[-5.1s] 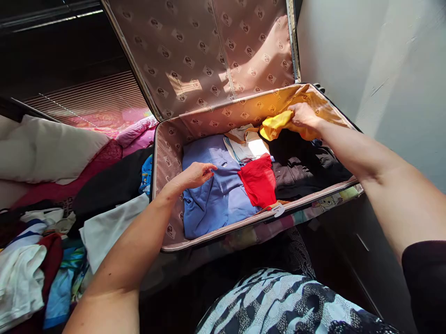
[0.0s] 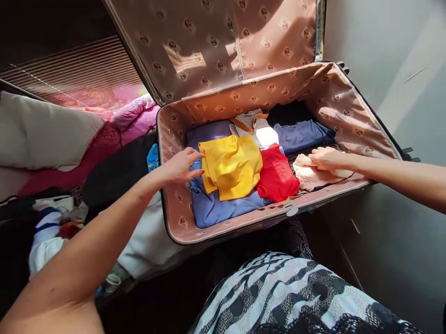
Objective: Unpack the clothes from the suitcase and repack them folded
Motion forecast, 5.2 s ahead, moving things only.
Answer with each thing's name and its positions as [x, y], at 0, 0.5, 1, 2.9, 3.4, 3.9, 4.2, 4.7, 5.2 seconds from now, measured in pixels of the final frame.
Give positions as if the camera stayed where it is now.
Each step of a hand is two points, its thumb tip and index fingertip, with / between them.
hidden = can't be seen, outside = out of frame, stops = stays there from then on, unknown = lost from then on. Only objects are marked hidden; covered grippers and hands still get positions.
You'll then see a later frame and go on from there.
yellow garment: [231, 165] [234, 165] [233, 164] [304, 128] stops
pale peach garment: hidden [329, 162] [292, 159] [302, 146] [86, 237] [128, 233] stops
left hand: [208, 170]/[204, 158] [221, 160]/[205, 152] [222, 158]/[216, 156] [324, 151]/[312, 155] [139, 237]/[120, 230] [168, 188]/[161, 177] [234, 166]/[221, 153] [228, 205]/[217, 190] [233, 213]/[228, 203]

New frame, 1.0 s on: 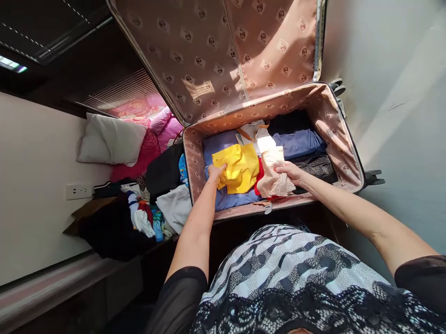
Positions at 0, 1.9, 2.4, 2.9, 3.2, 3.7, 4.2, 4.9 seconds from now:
yellow garment: [237, 167] [300, 138] stops
pale peach garment: [273, 176] [263, 183] [152, 211] [171, 210] stops
left hand: [229, 163]/[224, 160] [268, 192]/[276, 183] [178, 214]/[168, 208] [192, 188]/[187, 179] [237, 170]/[228, 158] [232, 197]/[225, 185] [235, 203]/[232, 195] unknown
right hand: [274, 174]/[273, 167] [259, 183]/[261, 175] [225, 203]/[226, 186] [295, 160]/[300, 156] [293, 167]/[294, 163] [265, 188]/[260, 185] [257, 175]/[254, 174] unknown

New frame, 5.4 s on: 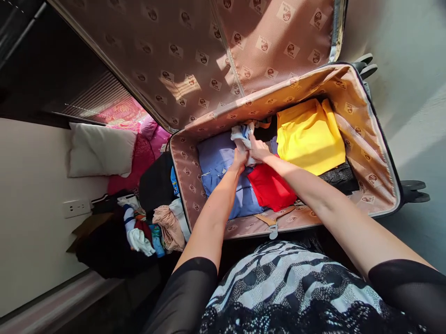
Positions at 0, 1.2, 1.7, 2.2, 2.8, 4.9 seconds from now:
yellow garment: [309, 136] [308, 139] [348, 121] [307, 134] [252, 136] outside
white folded garment: [243, 139] [279, 195] [279, 195] [279, 195] [279, 195] [204, 243]
red garment: [272, 187] [272, 187] [272, 187] hidden hidden [161, 189]
right hand: [251, 151]/[248, 140] [315, 153]/[319, 144] unknown

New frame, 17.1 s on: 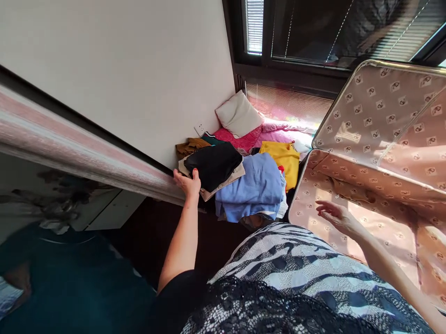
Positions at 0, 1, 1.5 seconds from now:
left hand: [198, 170]/[185, 167] [251, 206]/[252, 186] [263, 212]/[260, 196]

